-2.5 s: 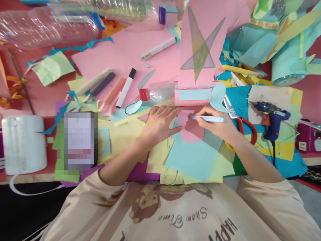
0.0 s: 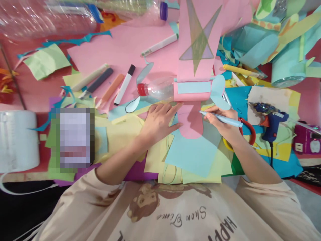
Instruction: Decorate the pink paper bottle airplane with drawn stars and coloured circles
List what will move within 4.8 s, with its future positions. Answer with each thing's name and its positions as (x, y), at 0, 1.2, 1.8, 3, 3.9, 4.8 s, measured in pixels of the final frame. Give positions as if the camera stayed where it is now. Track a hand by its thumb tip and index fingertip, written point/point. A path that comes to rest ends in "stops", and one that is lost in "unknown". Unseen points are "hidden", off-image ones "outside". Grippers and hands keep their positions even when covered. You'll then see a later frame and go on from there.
light blue marker pen: (222, 118) (222, 116) (220, 118) (206, 139) (213, 131) (207, 114)
right hand: (204, 115)/(203, 115) (208, 113)/(206, 112) (206, 115)/(205, 117) (193, 135)/(196, 139) (196, 130)/(196, 133) (199, 117)/(195, 109)

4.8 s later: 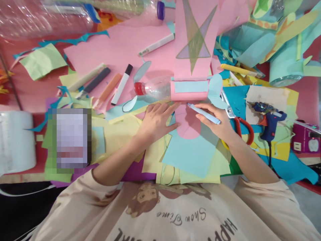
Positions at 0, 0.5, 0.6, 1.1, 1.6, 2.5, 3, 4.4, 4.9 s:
light blue marker pen: (205, 114) (205, 115) (204, 114) (203, 116) (204, 119) (204, 123) (203, 128) (204, 113) (204, 114)
right hand: (197, 116)/(193, 109) (197, 117)/(192, 110) (197, 117)/(193, 110) (196, 118)/(192, 111) (196, 119)/(192, 116) (195, 122)/(192, 123) (193, 127)/(192, 132) (198, 115)/(193, 106) (198, 115)/(192, 108)

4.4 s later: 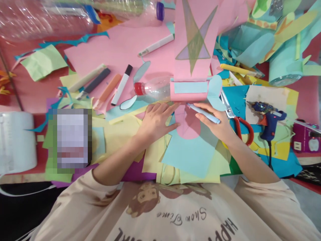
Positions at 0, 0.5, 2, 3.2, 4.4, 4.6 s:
light blue marker pen: (204, 113) (204, 114) (213, 123) (219, 123) (195, 119) (198, 122)
right hand: (198, 115)/(193, 106) (198, 115)/(192, 108) (204, 122)/(206, 129) (209, 117)/(205, 128) (184, 122)/(186, 124) (186, 125)/(190, 128)

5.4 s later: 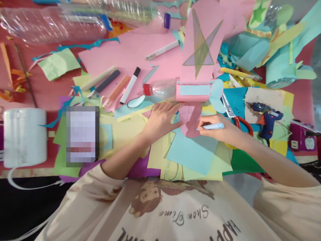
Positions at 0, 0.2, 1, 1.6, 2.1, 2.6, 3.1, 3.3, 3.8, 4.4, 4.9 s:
light blue marker pen: (211, 127) (213, 128) (216, 129) (208, 116) (208, 118) (207, 121) (208, 117) (207, 119) (213, 114) (214, 115) (210, 115)
right hand: (199, 132)/(204, 134) (202, 133)/(207, 136) (207, 132)/(211, 134) (195, 114)/(196, 115) (193, 117)/(195, 118) (193, 121)/(196, 123) (194, 116)/(197, 119) (193, 120)/(196, 123) (199, 111)/(199, 115) (198, 111)/(202, 118) (197, 114)/(197, 116)

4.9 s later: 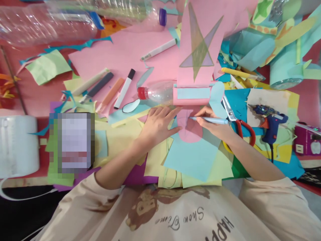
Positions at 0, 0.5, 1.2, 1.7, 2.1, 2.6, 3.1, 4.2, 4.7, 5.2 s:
right hand: (196, 119)/(197, 120) (194, 122)/(197, 125) (193, 128)/(196, 129) (194, 126)/(195, 128) (194, 128)/(199, 130) (194, 126)/(197, 128) (195, 124)/(196, 127) (195, 121)/(197, 124) (196, 119)/(196, 123) (196, 118)/(198, 123)

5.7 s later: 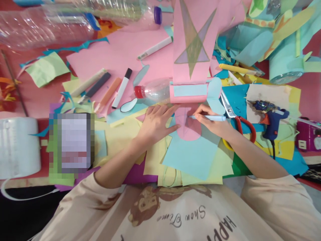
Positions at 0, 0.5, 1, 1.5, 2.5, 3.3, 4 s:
right hand: (194, 116)/(199, 121) (195, 116)/(199, 121) (196, 114)/(201, 120) (196, 115)/(202, 121) (197, 115)/(195, 118) (193, 121)/(197, 124) (193, 125)/(198, 126)

